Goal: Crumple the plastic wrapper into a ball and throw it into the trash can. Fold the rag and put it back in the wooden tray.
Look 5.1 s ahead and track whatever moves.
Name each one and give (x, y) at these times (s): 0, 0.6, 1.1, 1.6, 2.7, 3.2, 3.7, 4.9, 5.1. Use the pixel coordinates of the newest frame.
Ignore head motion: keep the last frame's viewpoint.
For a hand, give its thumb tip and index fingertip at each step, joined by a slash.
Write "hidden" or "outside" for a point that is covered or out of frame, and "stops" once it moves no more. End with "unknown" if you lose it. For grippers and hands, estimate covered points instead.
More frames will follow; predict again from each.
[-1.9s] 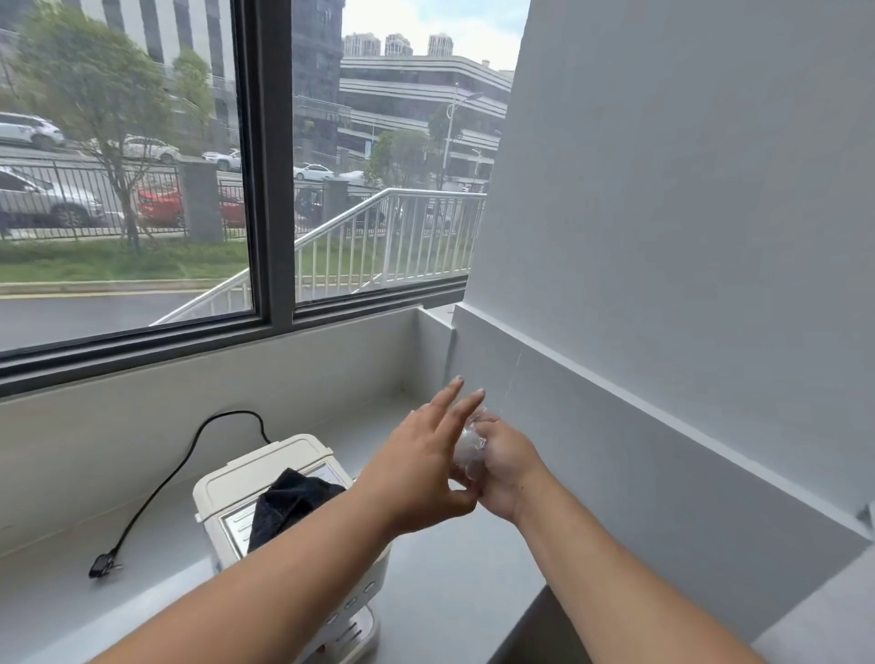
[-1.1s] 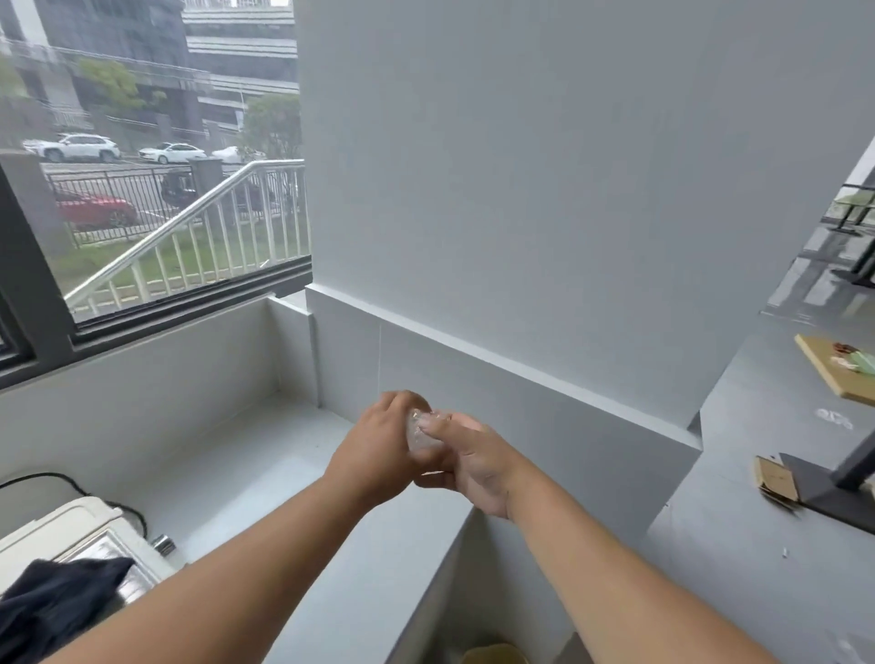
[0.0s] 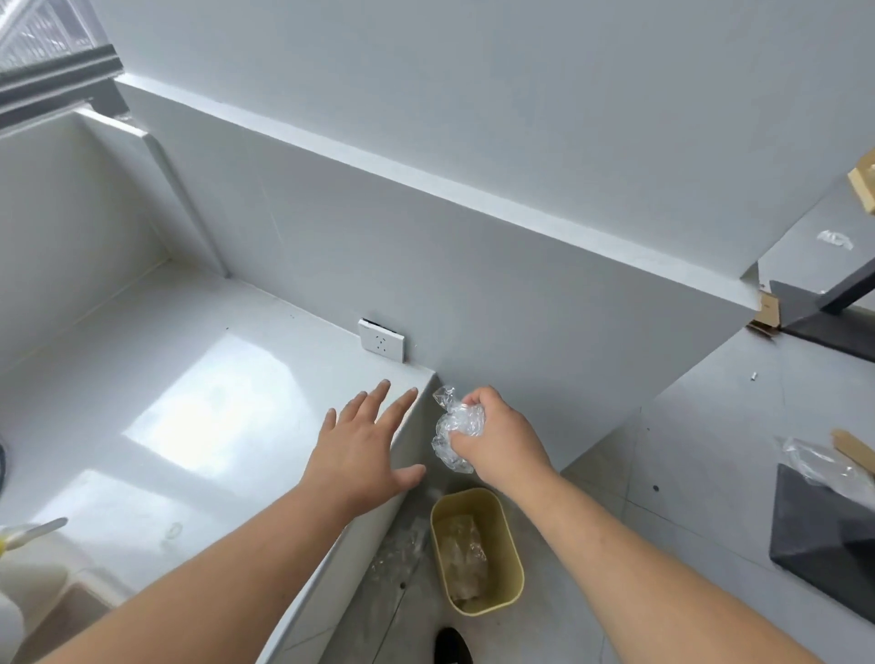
clear plastic wrapper: (457, 430) (458, 477) (452, 507) (464, 535) (462, 546) (462, 546) (462, 546) hidden hidden
left hand: (424, 465)/(410, 381) (404, 467)/(389, 408) (396, 466)/(383, 418) (397, 465)/(383, 418) (399, 465)/(383, 419) (396, 457)/(376, 405) (362, 428)/(334, 361) (137, 249)/(54, 115) (94, 206)/outside
right hand: (453, 433)/(465, 406) (455, 472)/(463, 450) (444, 496)/(450, 471) (454, 531)/(462, 501) (452, 519)/(466, 484) (460, 484)/(478, 447) (427, 432)/(451, 383) (226, 230)/(274, 125) (179, 177)/(228, 56)

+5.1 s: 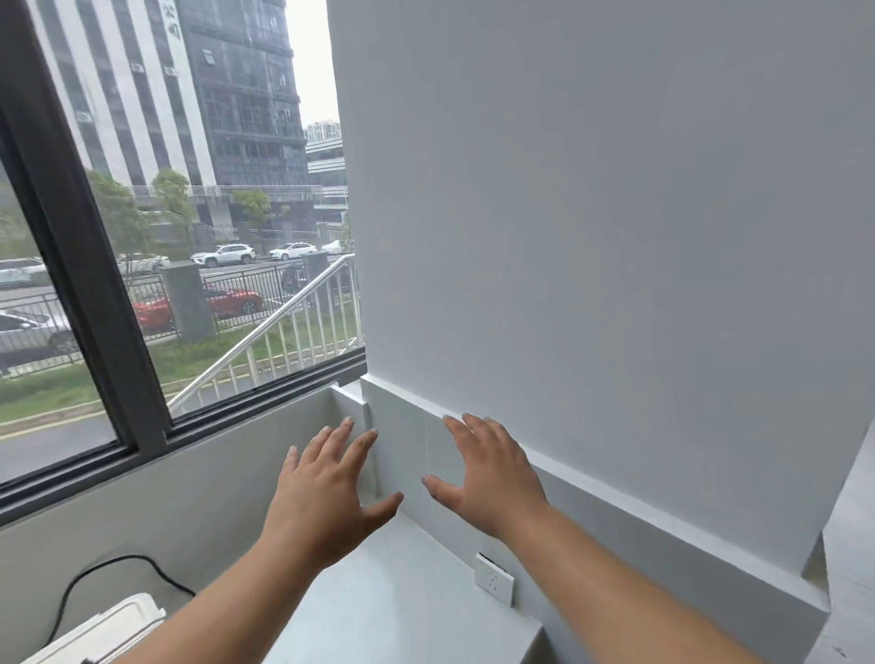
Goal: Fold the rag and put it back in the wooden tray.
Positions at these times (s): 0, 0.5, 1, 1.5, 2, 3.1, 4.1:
left hand: (401, 490)/(372, 421) (357, 470)/(319, 398) (244, 505)/(196, 425) (68, 572)/(13, 484) outside outside/(24, 647) outside
right hand: (429, 475)/(452, 415) (385, 457)/(405, 389) (279, 484)/(304, 400) (147, 528)/(181, 433) (34, 564)/(93, 457) outside/(112, 656) outside/(63, 623)

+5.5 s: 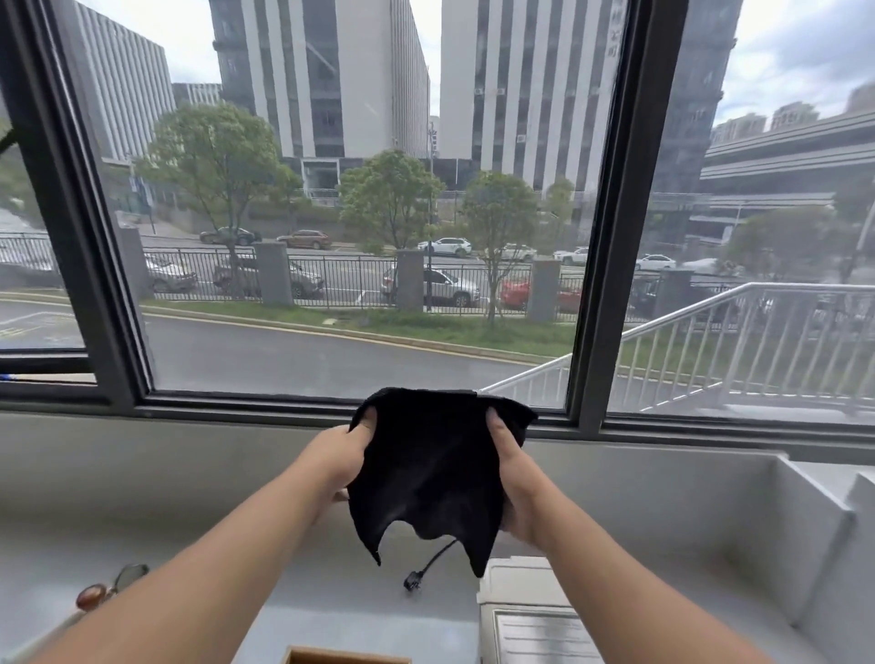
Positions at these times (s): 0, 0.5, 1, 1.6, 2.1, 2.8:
dark navy rag: (431, 472) (361, 517) (335, 499) (319, 528) (331, 516) (331, 648)
left hand: (370, 398)/(383, 437) (330, 457)/(331, 481) (283, 452)/(278, 459) (335, 455)/(339, 474) (316, 486)/(334, 507) (311, 634)/(310, 628)
right hand: (484, 409)/(452, 448) (416, 429)/(396, 498) (411, 461)/(406, 463) (321, 478)/(313, 473) (358, 500)/(348, 478) (363, 649)/(356, 621)

